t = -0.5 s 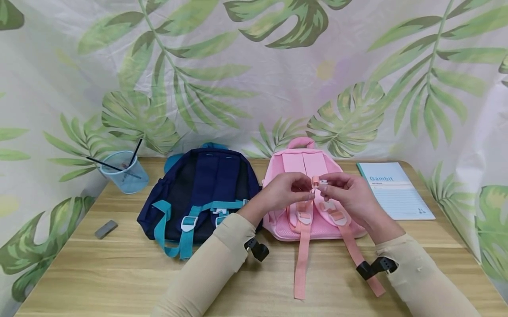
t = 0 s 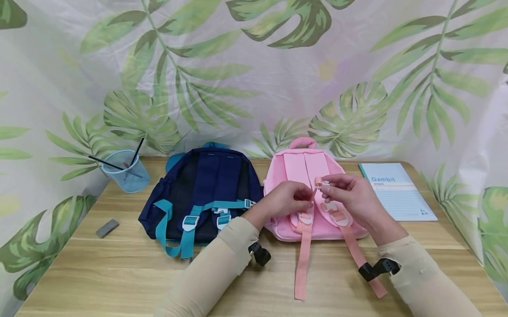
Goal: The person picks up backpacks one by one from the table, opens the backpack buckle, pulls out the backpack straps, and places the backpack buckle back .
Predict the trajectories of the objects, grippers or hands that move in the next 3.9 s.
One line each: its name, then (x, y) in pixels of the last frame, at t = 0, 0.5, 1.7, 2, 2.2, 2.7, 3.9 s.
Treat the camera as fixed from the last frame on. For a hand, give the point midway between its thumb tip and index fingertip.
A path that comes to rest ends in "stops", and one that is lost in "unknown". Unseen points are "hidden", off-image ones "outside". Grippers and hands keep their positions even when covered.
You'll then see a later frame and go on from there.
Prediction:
pink backpack chest strap with white buckle: (317, 186) (319, 188) (320, 187) (324, 190) (329, 193) (334, 203) (333, 205)
right hand: (310, 184) (312, 183) (320, 176) (327, 180) (334, 182) (350, 197) (349, 206)

